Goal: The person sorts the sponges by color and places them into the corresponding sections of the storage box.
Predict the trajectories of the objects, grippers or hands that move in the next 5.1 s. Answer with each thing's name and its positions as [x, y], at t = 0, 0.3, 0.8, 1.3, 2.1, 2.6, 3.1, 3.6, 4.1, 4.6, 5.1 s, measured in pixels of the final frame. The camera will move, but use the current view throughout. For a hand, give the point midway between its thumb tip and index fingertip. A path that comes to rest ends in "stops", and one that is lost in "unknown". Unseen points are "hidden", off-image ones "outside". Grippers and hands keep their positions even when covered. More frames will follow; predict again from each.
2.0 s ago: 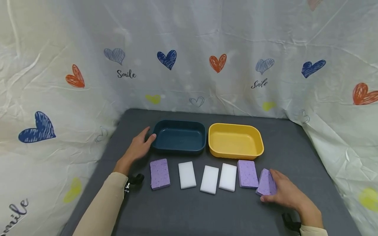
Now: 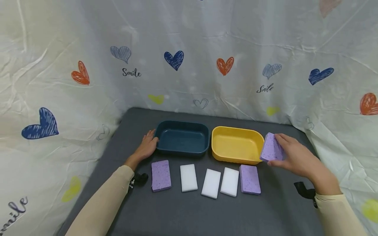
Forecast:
purple sponge: [272, 148] [257, 138] [234, 125] [217, 124] [199, 131] [194, 136] [191, 140] stops
right hand: [257, 149] [243, 138] [221, 126] [205, 124] [187, 131] [183, 136] [179, 139] [178, 141] [177, 141] [179, 139] [183, 137]

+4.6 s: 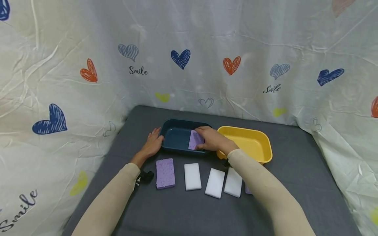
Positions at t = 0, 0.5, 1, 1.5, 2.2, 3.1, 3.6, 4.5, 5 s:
purple sponge: [247, 189] [247, 189] [247, 189] [247, 189] [247, 189] [247, 189] [247, 189] [253, 181] [251, 180]
right hand: [184, 138] [188, 137] [191, 138] [199, 143] [209, 152] [220, 163] [225, 170] [235, 177] [238, 177]

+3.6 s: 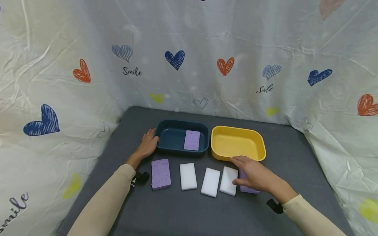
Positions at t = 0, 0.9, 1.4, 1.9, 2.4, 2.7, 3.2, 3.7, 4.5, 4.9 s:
purple sponge: [248, 187] [246, 178] [246, 178] [246, 178] [246, 178] [246, 178] [246, 178] [245, 177] [244, 173] [241, 167]
right hand: [220, 169] [230, 176] [233, 177] unknown

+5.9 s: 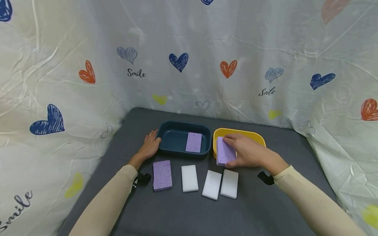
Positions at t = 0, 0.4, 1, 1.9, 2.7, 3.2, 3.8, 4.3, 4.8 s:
purple sponge: [226, 151] [215, 143] [203, 136] [184, 135] [174, 135] [173, 138] [173, 139] stops
right hand: [212, 150] [202, 143] [190, 138] [173, 134] [165, 135] [164, 138] [164, 141] [165, 139] [167, 135]

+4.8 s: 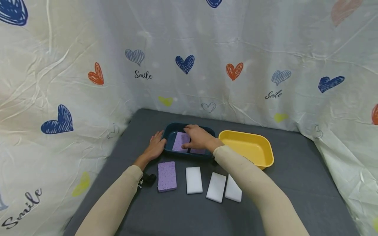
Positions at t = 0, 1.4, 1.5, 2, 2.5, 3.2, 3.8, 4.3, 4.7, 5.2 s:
purple sponge: [167, 176] [167, 176] [167, 176] [167, 176] [167, 176] [166, 177] [167, 177] [169, 172] [170, 167] [176, 155]
right hand: [172, 137] [163, 149] [161, 151] [156, 161] [156, 170] [157, 176] [157, 175] [159, 171] [160, 166] [166, 153]

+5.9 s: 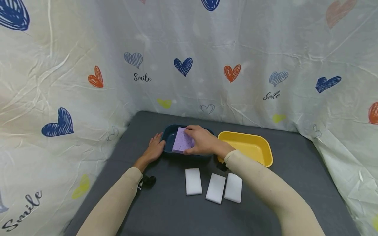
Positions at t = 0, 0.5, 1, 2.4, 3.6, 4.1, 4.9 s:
left hand: [154, 136] [154, 136] [154, 136] [154, 134] [167, 124] [183, 142] [192, 174]
right hand: [174, 141] [178, 139] [179, 141] [198, 129] [239, 132] [246, 135] [252, 138]

